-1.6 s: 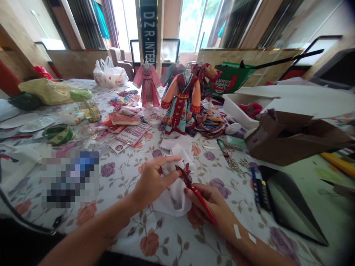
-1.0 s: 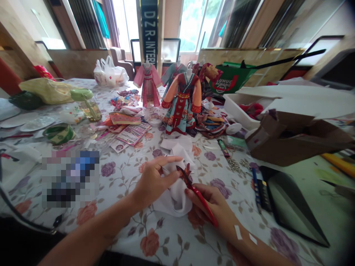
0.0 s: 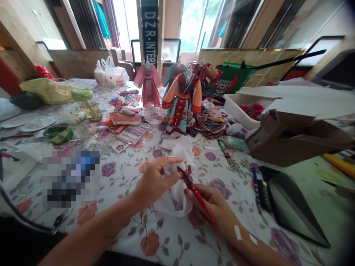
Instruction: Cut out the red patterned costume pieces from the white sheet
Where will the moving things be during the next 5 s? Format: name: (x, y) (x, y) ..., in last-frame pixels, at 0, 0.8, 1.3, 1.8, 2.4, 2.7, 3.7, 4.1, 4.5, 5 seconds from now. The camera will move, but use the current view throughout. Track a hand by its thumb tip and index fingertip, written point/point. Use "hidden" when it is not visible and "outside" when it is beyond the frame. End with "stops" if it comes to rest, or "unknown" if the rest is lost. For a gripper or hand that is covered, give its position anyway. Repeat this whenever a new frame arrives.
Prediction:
red-handled scissors: (194, 191) (195, 190) (215, 174) (224, 171) (230, 170) (215, 179) (212, 174) stops
white sheet with red patterned pieces: (176, 186) (177, 185) (180, 183) (185, 186) (185, 179) (178, 173) (169, 166) stops
left hand: (179, 173)/(183, 160) (178, 172)/(182, 159) (188, 192)/(200, 169) (182, 200)/(200, 165) (175, 188)/(182, 184) (177, 176)/(177, 176) (112, 152)/(99, 139) (131, 140)/(125, 128) (130, 142)/(126, 130) (141, 147)/(132, 130)
right hand: (183, 194)/(195, 205) (185, 193)/(197, 205) (194, 183)/(203, 176) (197, 180)/(209, 174) (204, 170)/(216, 173) (194, 180)/(205, 181) (195, 175)/(204, 178) stops

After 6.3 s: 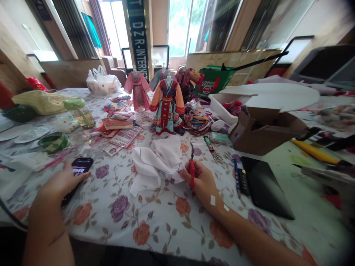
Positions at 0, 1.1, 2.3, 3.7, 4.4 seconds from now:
red-handled scissors: (192, 166) (191, 166) (191, 166) (199, 163) (203, 162)
white sheet with red patterned pieces: (156, 163) (158, 161) (158, 161) (171, 163) (170, 164)
black smartphone with wrist strap: (77, 174) (95, 167) hidden (105, 145) (105, 145)
left hand: (90, 167)/(69, 158) (82, 173)/(105, 154) unknown
right hand: (180, 171)/(187, 172) (180, 170)/(188, 172) (179, 169)/(187, 171) (184, 164)/(191, 168) (185, 163)/(192, 168)

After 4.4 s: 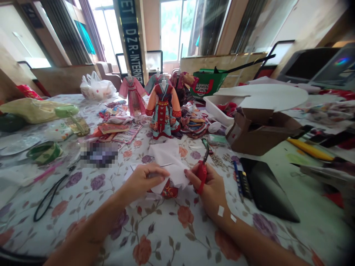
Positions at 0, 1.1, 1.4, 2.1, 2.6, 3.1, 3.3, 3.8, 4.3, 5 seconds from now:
red-handled scissors: (203, 168) (190, 174) (191, 179) (181, 185) (181, 186) (179, 185) (179, 185) (185, 179) (192, 171) (193, 170)
white sheet with red patterned pieces: (169, 171) (163, 170) (162, 170) (157, 174) (157, 174) (157, 174) (157, 174) (159, 170) (154, 173) (159, 171)
left hand: (164, 177)/(170, 175) (161, 169)/(163, 165) (160, 169)/(163, 161) (154, 165)/(162, 157) (155, 167)/(164, 158) (155, 167)/(163, 158) (155, 166)/(163, 157) (172, 195)/(186, 186) (135, 152)/(135, 137) (164, 180)/(160, 170)
right hand: (185, 169)/(193, 174) (178, 176)/(184, 178) (182, 175)/(183, 187) (172, 188)/(185, 205) (172, 188)/(185, 204) (171, 189)/(185, 204) (170, 188)/(184, 202) (172, 190)/(181, 183) (178, 176)/(186, 179) (180, 175)/(187, 181)

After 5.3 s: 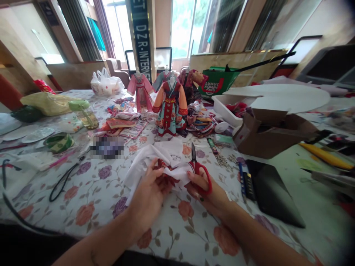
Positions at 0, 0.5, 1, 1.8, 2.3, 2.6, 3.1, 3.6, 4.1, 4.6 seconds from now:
red-handled scissors: (197, 168) (196, 166) (197, 167) (198, 168) (198, 168) (197, 169) (203, 162) (212, 168) (183, 186) (184, 185)
white sheet with red patterned pieces: (163, 167) (168, 160) (164, 160) (165, 161) (165, 162) (164, 161) (164, 160) (158, 159) stops
left hand: (164, 170)/(160, 158) (168, 154)/(167, 145) (168, 165)/(170, 161) (169, 164)/(172, 159) (169, 166)/(173, 165) (170, 167)/(170, 161) (173, 165)/(172, 161) (168, 161)/(166, 153) (165, 159)/(163, 151) (165, 160)/(163, 152)
right hand: (184, 171)/(190, 180) (183, 167)/(188, 175) (184, 168)/(193, 176) (183, 169)/(192, 177) (181, 170)/(188, 175) (181, 171)/(190, 176) (188, 166)/(193, 167) (197, 164)/(194, 170) (175, 177)/(177, 198) (175, 176)/(177, 197)

